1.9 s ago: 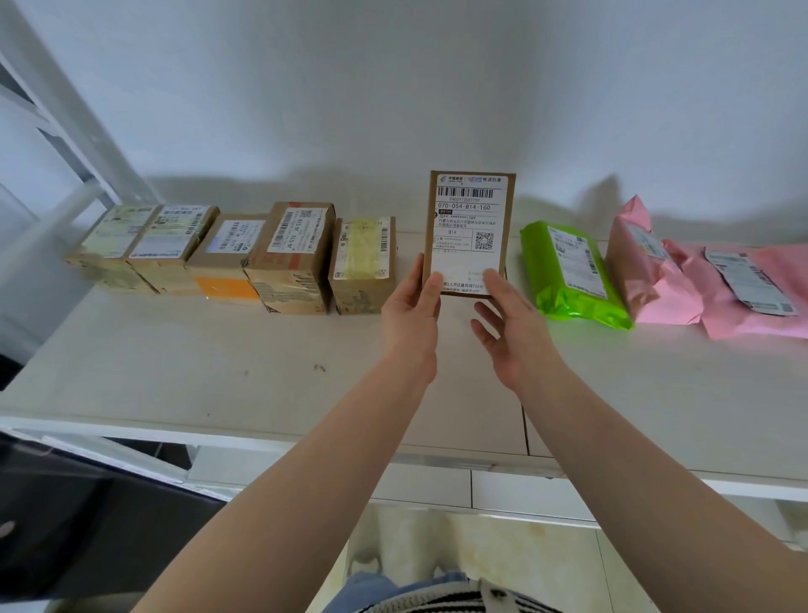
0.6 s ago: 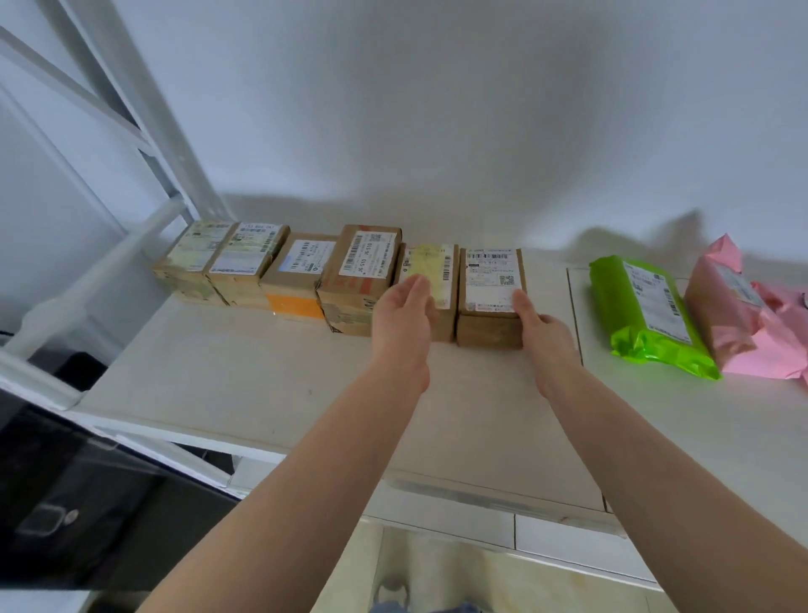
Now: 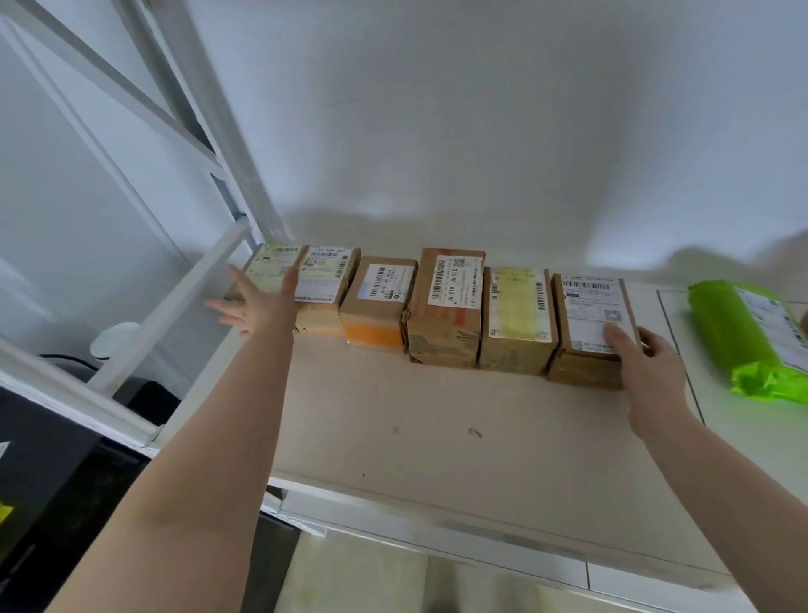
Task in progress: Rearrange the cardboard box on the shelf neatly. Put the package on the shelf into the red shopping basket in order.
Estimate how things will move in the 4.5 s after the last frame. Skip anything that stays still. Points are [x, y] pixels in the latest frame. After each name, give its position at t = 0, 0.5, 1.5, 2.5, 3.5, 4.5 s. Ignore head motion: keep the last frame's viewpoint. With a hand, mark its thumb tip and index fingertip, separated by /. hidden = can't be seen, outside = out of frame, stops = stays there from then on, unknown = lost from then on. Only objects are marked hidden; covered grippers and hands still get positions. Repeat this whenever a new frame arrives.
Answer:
cardboard box with QR-code label: [593, 326] [629, 328] [662, 331] [723, 336] stops
cardboard box with yellow tape: [518, 317] [551, 318] [575, 320] [583, 320] stops
tall cardboard box with red tape: [447, 305] [480, 306] [505, 307] [514, 309] stops
cardboard box with orange tape: [379, 301] [414, 302] [437, 304] stops
cardboard box with large white label: [323, 287] [360, 291] [378, 288] [376, 294] stops
cardboard box with greenish taped label: [266, 278] [301, 279] [317, 291] stops
lime green mailer bag: [755, 339] [755, 339] [755, 339] [762, 340] [782, 318] [784, 312]
left hand: [298, 267]/[236, 266] [342, 279]/[311, 273] [438, 304]/[411, 281] [794, 349]/[705, 364] [771, 380]/[753, 368] [782, 378]/[772, 363]
right hand: [608, 323]/[620, 321] [637, 327]/[647, 316] [656, 334]/[695, 323] outside outside outside

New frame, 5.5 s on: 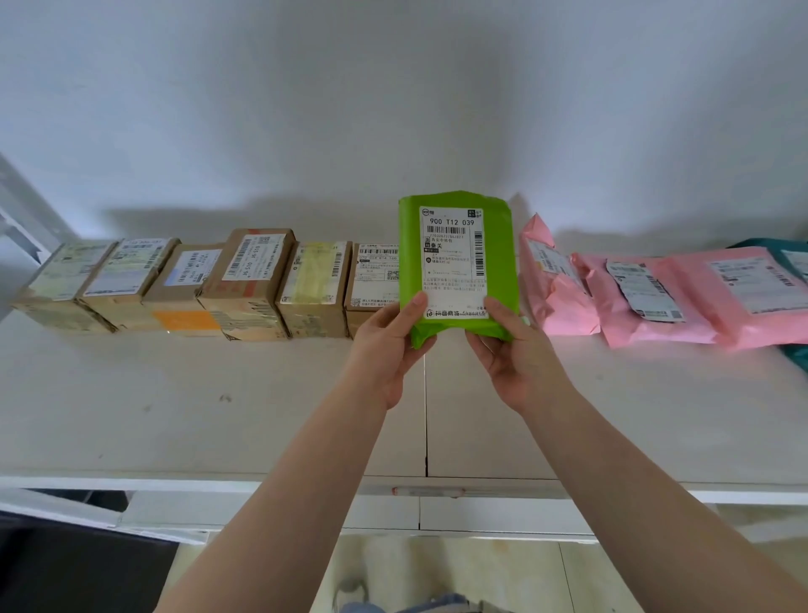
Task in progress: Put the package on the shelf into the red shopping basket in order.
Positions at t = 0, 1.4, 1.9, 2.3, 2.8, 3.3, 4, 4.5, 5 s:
lime green mailer bag: [457, 265] [462, 299] [455, 296] stops
pink mailer with yellow-marked label: [554, 281] [554, 281] [554, 278] [530, 273] [491, 279] [441, 295] stops
left hand: [424, 297]/[426, 301] [491, 317]/[486, 325] [561, 272]/[537, 299] [530, 302]/[526, 303] [434, 281]/[446, 281] [389, 248]/[396, 257] [389, 240]/[396, 248] stops
right hand: [480, 301]/[483, 290] [557, 335]/[543, 339] [587, 300]/[561, 316] [574, 295]/[558, 310] [548, 251]/[543, 253] [491, 310]/[481, 294] [486, 311]/[478, 293] [489, 315]/[480, 299] [489, 317]/[482, 302]

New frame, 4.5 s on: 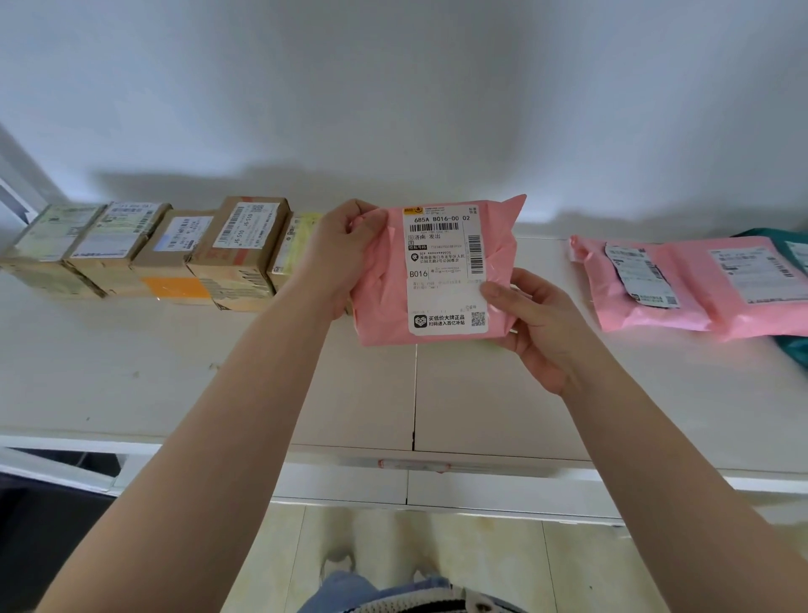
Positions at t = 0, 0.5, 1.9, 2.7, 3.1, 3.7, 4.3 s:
pink mailer with yellow-marked label: [434, 272] [436, 272] [468, 472] outside outside outside outside
left hand: [383, 215]/[390, 223] [384, 210]/[391, 221] [403, 433]/[418, 427] outside outside outside outside
right hand: [482, 290]/[474, 275] [482, 293]/[476, 278] [522, 521]/[528, 494] outside outside outside outside

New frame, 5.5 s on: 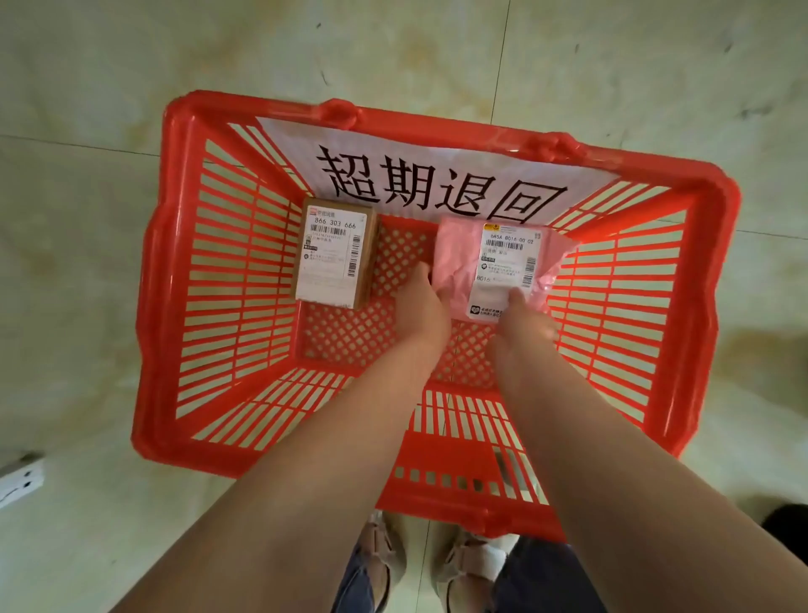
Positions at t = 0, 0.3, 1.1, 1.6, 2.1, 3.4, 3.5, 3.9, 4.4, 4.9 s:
left hand: [447, 279]/[435, 274] [463, 279]/[439, 281] [110, 523]/[119, 542] unknown
right hand: [517, 289]/[522, 314] [507, 295]/[511, 327] [340, 472]/[339, 459] unknown

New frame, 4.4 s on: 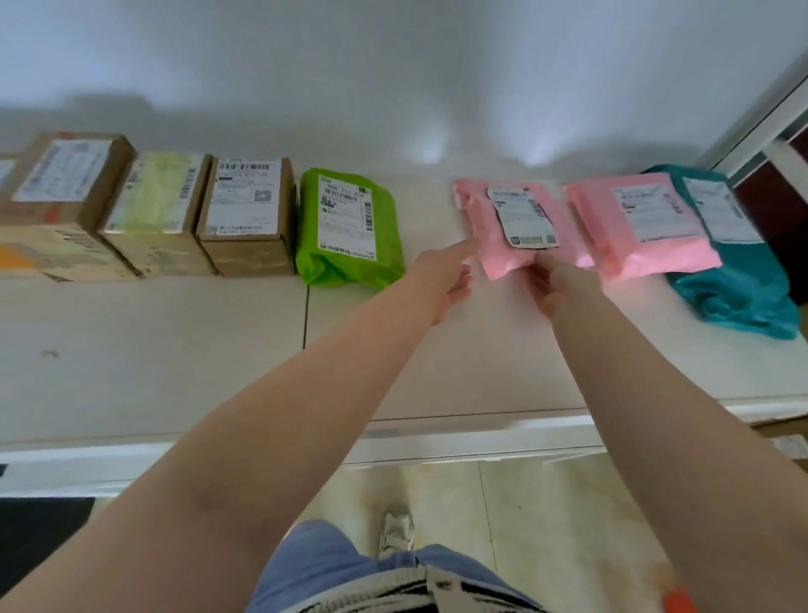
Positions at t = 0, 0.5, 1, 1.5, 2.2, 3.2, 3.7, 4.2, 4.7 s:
pink mailer with black-edged label: [521, 225] [421, 201] [413, 191] [425, 171] [452, 207] [468, 268] stops
large pink mailer bag: [641, 224] [641, 224] [641, 224] [641, 224] [641, 224] [641, 224] [646, 224] [575, 201] [539, 207]
left hand: [481, 239]/[475, 252] [416, 242]/[409, 227] [392, 253]/[388, 225] [406, 230]/[395, 204] [429, 240]/[437, 262] [488, 260]/[501, 278] [521, 242]/[528, 255] [512, 235]/[509, 245] [528, 225]/[510, 218]
right hand: [525, 258]/[536, 258] [481, 243]/[477, 241] [457, 238]/[457, 226] [467, 221]/[467, 211] [490, 227]/[499, 231] [592, 247]/[608, 264] [647, 235]/[650, 261] [567, 225]/[564, 236] [554, 234]/[547, 248]

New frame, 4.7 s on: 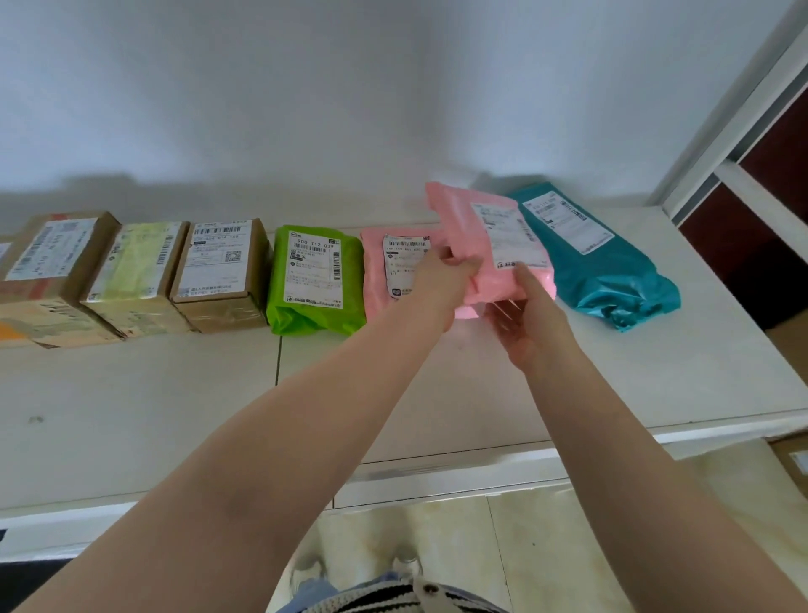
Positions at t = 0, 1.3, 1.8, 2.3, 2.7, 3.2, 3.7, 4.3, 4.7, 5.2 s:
large pink mailer bag: [496, 244] [437, 219] [428, 214] [426, 214] [431, 210] [446, 208] [493, 217] [507, 261] [514, 254] [514, 254]
left hand: [481, 264]/[468, 257] [413, 284]/[411, 250] [404, 278]/[396, 246] [403, 277]/[394, 246] [406, 273]/[400, 241] [423, 262]/[419, 234] [475, 247]/[473, 251] [507, 309]/[514, 325] [507, 298]/[523, 337] [597, 256]/[599, 283]
right hand: [507, 270]/[506, 283] [486, 261]/[478, 252] [480, 251]/[473, 241] [476, 252]/[470, 242] [481, 251]/[475, 241] [500, 237]/[484, 246] [534, 251]/[527, 251] [540, 274]/[546, 280] [575, 265]/[596, 274] [705, 267]/[750, 278]

